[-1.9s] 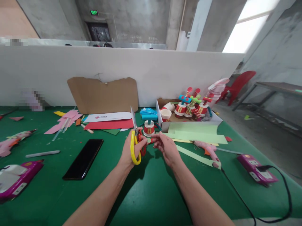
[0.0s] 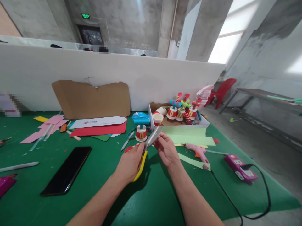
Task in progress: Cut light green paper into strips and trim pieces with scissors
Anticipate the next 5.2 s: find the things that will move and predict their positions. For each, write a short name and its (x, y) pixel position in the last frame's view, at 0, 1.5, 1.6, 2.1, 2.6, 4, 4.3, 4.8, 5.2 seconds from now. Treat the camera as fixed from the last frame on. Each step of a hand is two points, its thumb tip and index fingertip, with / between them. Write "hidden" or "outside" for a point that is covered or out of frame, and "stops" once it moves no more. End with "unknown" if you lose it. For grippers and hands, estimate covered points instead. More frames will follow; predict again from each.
yellow and red handled scissors: (145, 148) (146, 148) (146, 148) (146, 148) (146, 148) (145, 148) (145, 148) (145, 148) (130, 139)
left hand: (140, 156)/(145, 146) (139, 156)/(145, 147) (139, 156)/(144, 148) (139, 156)/(144, 148) (139, 156)/(144, 148) (138, 156)/(143, 150) (138, 156)/(144, 149) (138, 157)/(143, 151) (142, 143)/(136, 135)

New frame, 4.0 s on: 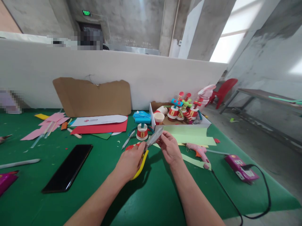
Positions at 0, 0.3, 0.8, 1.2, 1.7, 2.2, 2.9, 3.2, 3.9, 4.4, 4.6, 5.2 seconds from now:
yellow and red handled scissors: (146, 147) (146, 147) (146, 147) (131, 138) (130, 139) (132, 139) (145, 146) stops
small light green paper piece: hidden hidden hidden (153, 138) (143, 146) (142, 148) hidden hidden hidden hidden hidden hidden
left hand: (139, 155)/(144, 149) (139, 155)/(145, 148) (139, 155)/(144, 149) (143, 142)/(138, 133) (144, 144)/(138, 134) (144, 144)/(139, 135) (140, 154)/(145, 140) (141, 154)/(145, 142) stops
right hand: (160, 133)/(160, 133) (160, 133)/(160, 133) (160, 132)/(160, 132) (154, 135)/(155, 134) (143, 144)/(145, 141) (141, 146)/(143, 145) (158, 134)/(160, 134) stops

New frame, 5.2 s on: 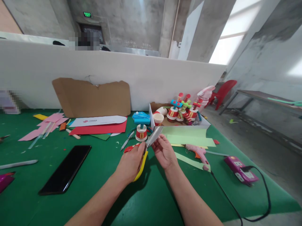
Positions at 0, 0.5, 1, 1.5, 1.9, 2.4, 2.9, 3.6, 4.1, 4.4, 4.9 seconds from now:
yellow and red handled scissors: (146, 148) (146, 148) (146, 148) (143, 146) (137, 142) (130, 140) (134, 139) (145, 147) (145, 147) (145, 147) (133, 138)
small light green paper piece: hidden hidden hidden (157, 135) (158, 133) (141, 143) (141, 147) hidden hidden hidden (150, 123)
left hand: (141, 155)/(145, 145) (140, 155)/(145, 147) (140, 156)/(145, 148) (138, 155)/(143, 144) (141, 146)/(140, 140) (142, 144)/(136, 134) (144, 145)/(139, 136) (140, 155)/(144, 142) (140, 156)/(145, 144) (140, 154)/(145, 143) (131, 144)/(132, 133)
right hand: (156, 136)/(159, 136) (156, 136)/(159, 136) (157, 135)/(160, 135) (158, 134)/(160, 134) (157, 134)/(160, 136) (141, 144)/(143, 145) (141, 145)/(143, 145) (157, 135)/(157, 135) (156, 136)/(155, 136) (156, 136)/(156, 135) (150, 122)/(152, 123)

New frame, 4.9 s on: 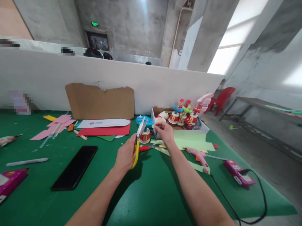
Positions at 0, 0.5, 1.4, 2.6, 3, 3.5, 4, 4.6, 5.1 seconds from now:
yellow and red handled scissors: (138, 140) (134, 137) (138, 142) (142, 147) (144, 150) (138, 148) (143, 152) stops
small light green paper piece: (153, 126) (150, 125) (148, 145) (156, 140) (159, 139) (154, 140) (158, 139) hidden hidden
left hand: (136, 145)/(137, 135) (132, 142)/(133, 133) (139, 145)/(139, 136) (140, 152)/(141, 141) (139, 155)/(141, 144) (137, 153)/(138, 144) (139, 157)/(142, 146) stops
right hand: (154, 126)/(155, 126) (150, 124)/(153, 124) (146, 145)/(147, 146) (157, 140)/(158, 137) (159, 139)/(159, 138) (158, 139)/(157, 138) (155, 141)/(157, 139) (155, 141)/(155, 140) (154, 142)/(154, 140)

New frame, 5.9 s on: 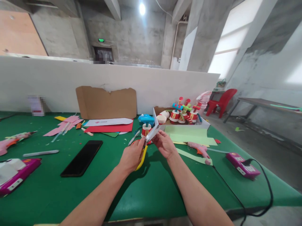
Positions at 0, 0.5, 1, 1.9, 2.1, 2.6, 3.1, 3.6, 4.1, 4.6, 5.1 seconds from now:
right hand: (155, 132)/(156, 131) (154, 132)/(156, 131) (155, 132)/(156, 131) (155, 132)/(156, 131) (155, 132)/(156, 131) (155, 132)/(156, 131) (155, 131)/(157, 131) (156, 130)/(157, 130) (156, 130)/(158, 130) (159, 128)/(160, 128) (159, 128)/(161, 127)

